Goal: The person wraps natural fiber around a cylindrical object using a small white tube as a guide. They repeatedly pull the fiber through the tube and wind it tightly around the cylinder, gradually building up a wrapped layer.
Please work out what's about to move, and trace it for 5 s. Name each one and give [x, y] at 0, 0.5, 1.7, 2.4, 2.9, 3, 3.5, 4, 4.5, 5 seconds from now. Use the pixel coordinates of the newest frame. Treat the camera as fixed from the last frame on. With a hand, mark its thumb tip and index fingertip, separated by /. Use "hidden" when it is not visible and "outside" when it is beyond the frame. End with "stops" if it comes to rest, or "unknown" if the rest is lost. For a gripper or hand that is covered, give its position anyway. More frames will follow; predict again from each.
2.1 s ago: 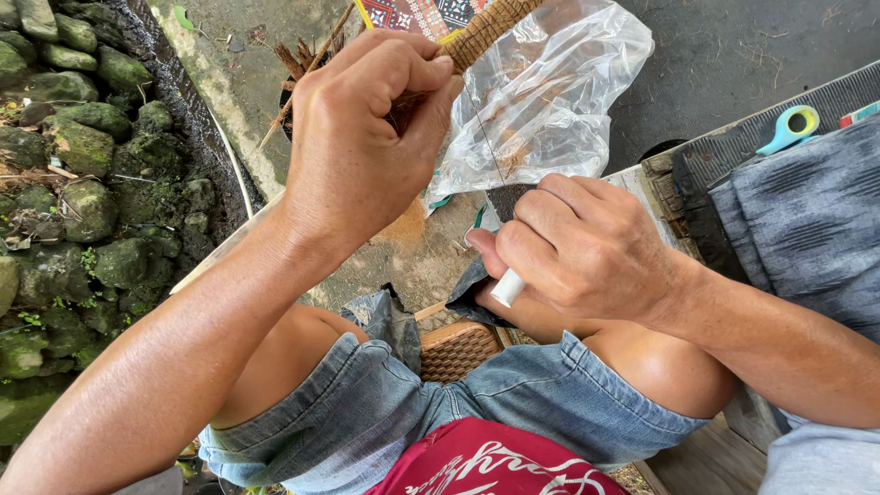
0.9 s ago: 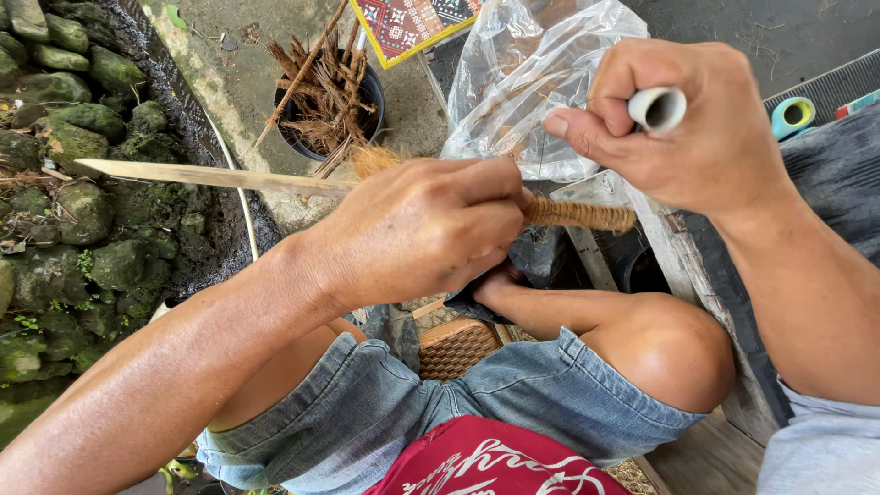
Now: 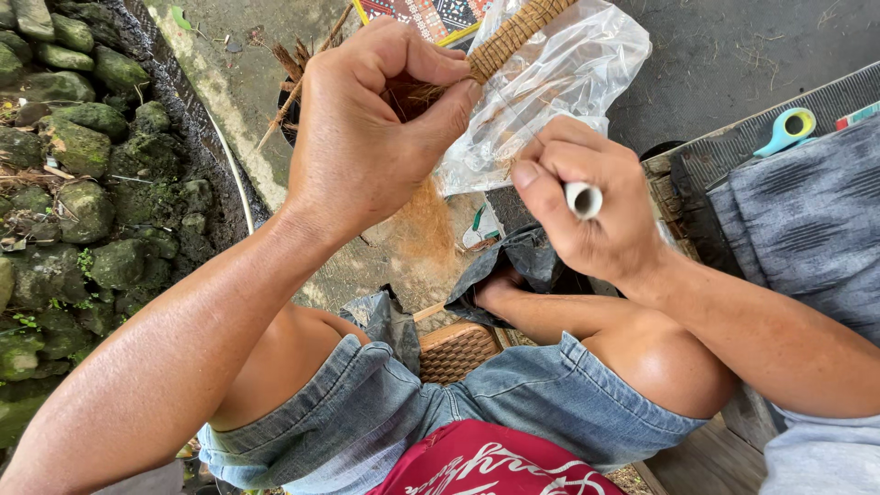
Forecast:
wooden stick wrapped in brown coconut fiber: [492, 54] [476, 33] [564, 216] [496, 65] [492, 80] [497, 86] [528, 194] [551, 201] [525, 61] [552, 66]
small white tube with thread: [582, 199] [511, 259] [660, 92] [555, 192] [506, 274] [513, 277] [609, 223] [593, 123] [601, 185] [656, 105]
left hand: [478, 84]/[456, 82] [452, 68]/[431, 82] [515, 251]/[505, 232] [475, 96]/[459, 95] [472, 104]/[449, 114] [473, 117]/[457, 113] [476, 220]/[496, 204] [513, 219]/[507, 223] [510, 94]/[488, 97] [526, 108]/[506, 111]
right hand: [518, 172]/[542, 202] [471, 235]/[531, 230] [563, 131]/[634, 133] [495, 187]/[539, 218] [484, 245]/[532, 245] [483, 259]/[537, 246] [536, 179]/[592, 189] [527, 166]/[572, 168] [547, 136]/[579, 173] [600, 94]/[584, 45]

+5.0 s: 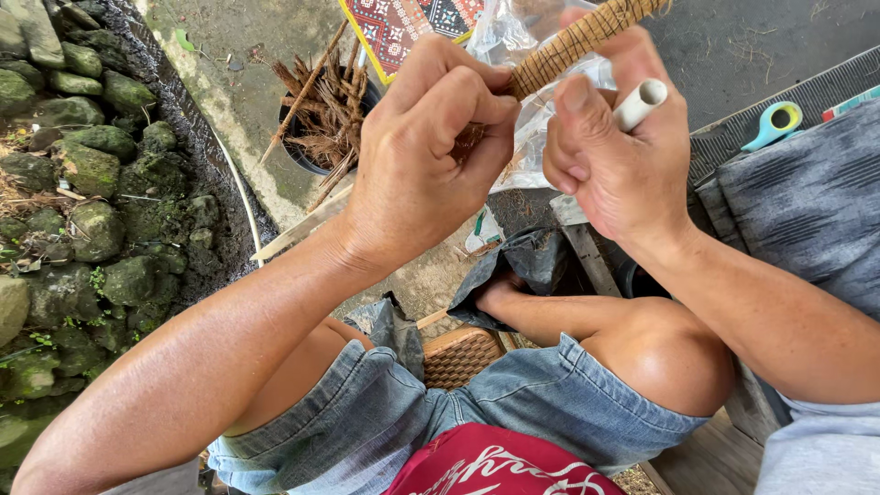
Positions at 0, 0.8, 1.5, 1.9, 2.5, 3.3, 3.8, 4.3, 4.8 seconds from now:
wooden stick wrapped in brown coconut fiber: [535, 73] [504, 140] [497, 138] [501, 128] [519, 94] [525, 89] [540, 77] [531, 86] [523, 71]
small white tube with thread: [638, 106] [595, 155] [601, 144] [606, 138] [637, 106] [642, 102] [647, 100] [644, 105] [628, 121]
left hand: [512, 114]/[492, 117] [516, 194]/[524, 128] [475, 186]/[502, 135] [473, 162]/[495, 116] [487, 139]/[492, 64] [504, 129]/[506, 69] [464, 143]/[520, 87] [487, 132]/[504, 106] [494, 109]/[489, 93]
right hand: [581, 97]/[566, 50] [526, 157]/[514, 135] [522, 140]/[517, 123] [523, 131]/[528, 126] [554, 93]/[547, 100] [559, 83]/[563, 111] [571, 79]/[572, 122] [566, 83]/[577, 132] [580, 86]/[558, 115]

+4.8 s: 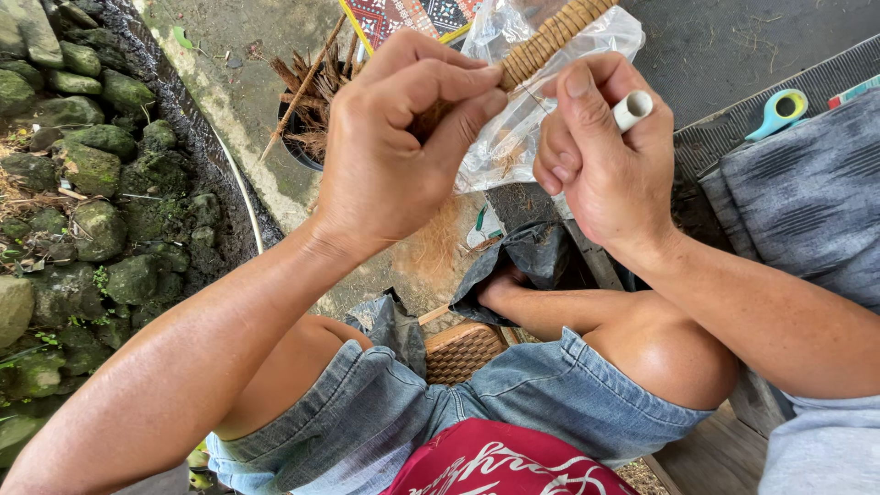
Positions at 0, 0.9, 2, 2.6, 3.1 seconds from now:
wooden stick wrapped in brown coconut fiber: [523, 62] [491, 54] [527, 132] [549, 214] [535, 112]
small white tube with thread: [630, 111] [512, 244] [587, 215] [611, 112] [585, 114]
left hand: [493, 101]/[489, 85] [472, 86]/[461, 79] [490, 174]/[500, 161] [502, 246]/[513, 232] [494, 145]/[502, 102]
right hand: [581, 77]/[559, 106] [476, 216]/[529, 217] [540, 147]/[600, 175] [551, 181]/[619, 158] [555, 123]/[556, 163]

